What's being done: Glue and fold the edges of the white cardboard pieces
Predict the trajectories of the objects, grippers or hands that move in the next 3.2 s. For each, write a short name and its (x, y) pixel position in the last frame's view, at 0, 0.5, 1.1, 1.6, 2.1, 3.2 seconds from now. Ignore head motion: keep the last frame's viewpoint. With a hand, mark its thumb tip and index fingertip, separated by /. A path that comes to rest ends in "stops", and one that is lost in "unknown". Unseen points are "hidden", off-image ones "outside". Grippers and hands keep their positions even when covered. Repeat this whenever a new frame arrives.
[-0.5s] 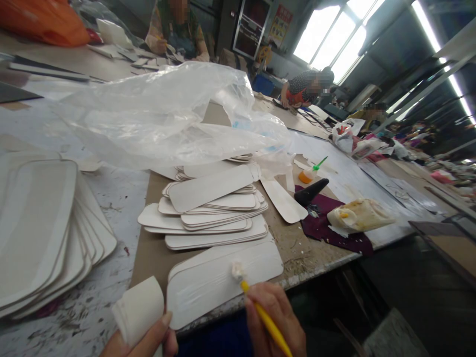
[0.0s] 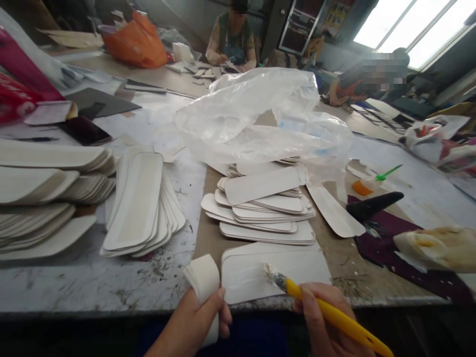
yellow-handled glue brush: (327, 311) (373, 305) (374, 297) (325, 303) (261, 311) (286, 298)
bundle of thin white strips: (205, 288) (206, 287) (206, 285) (179, 292) (193, 326) (190, 287)
thin white strip: hidden hidden hidden hidden (216, 306) (275, 318)
right hand: (300, 296)/(295, 297) (357, 293)/(353, 290) (355, 285)/(351, 284) unknown

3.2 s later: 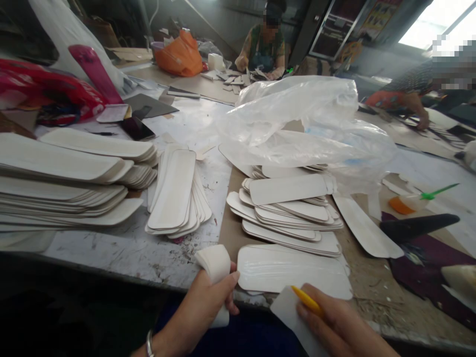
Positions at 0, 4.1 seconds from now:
yellow-handled glue brush: (309, 302) (374, 294)
bundle of thin white strips: (216, 273) (220, 256)
thin white strip: (296, 319) (296, 281)
right hand: (287, 303)/(292, 321) (347, 284)/(365, 322)

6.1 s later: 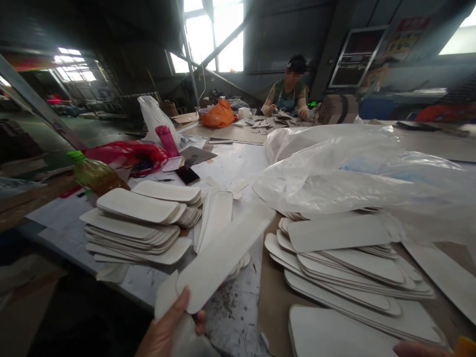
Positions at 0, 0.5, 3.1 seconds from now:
bundle of thin white strips: (171, 307) (256, 348) (291, 310)
white rounded cardboard piece: (225, 256) (222, 236) (222, 236)
left hand: (200, 285)/(199, 288) (296, 344)/(279, 332) (319, 341)/outside

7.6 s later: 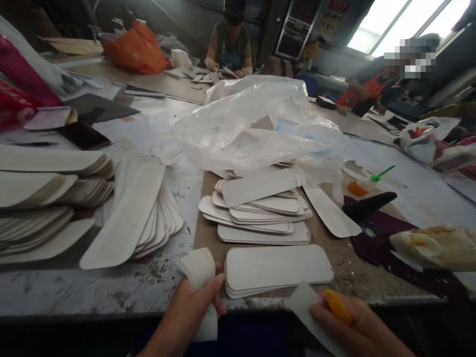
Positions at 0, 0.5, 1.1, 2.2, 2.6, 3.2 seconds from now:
yellow-handled glue brush: (337, 306) (254, 262) (251, 262) (319, 256) (317, 256) (339, 265)
bundle of thin white strips: (199, 278) (207, 262) (210, 258) (217, 252) hidden hidden
thin white strip: (312, 315) (286, 296) (282, 292) (265, 271) (265, 271) (269, 272)
left hand: (225, 270)/(221, 269) (231, 265)/(224, 292) (235, 266)/(229, 282) (241, 266)/(224, 292) unknown
right hand: (296, 304)/(310, 328) (251, 268)/(259, 274) (251, 265)/(258, 269) (316, 260)/(319, 265) (317, 261)/(320, 265) (338, 264)/(329, 268)

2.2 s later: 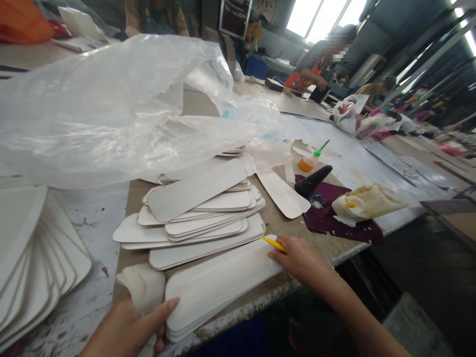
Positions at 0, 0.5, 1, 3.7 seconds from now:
yellow-handled glue brush: (275, 245) (274, 245) (293, 249) hidden
bundle of thin white strips: (145, 293) hidden hidden (132, 316)
right hand: (273, 251)/(277, 254) (273, 252)/(277, 253) (291, 249)/(286, 254) unknown

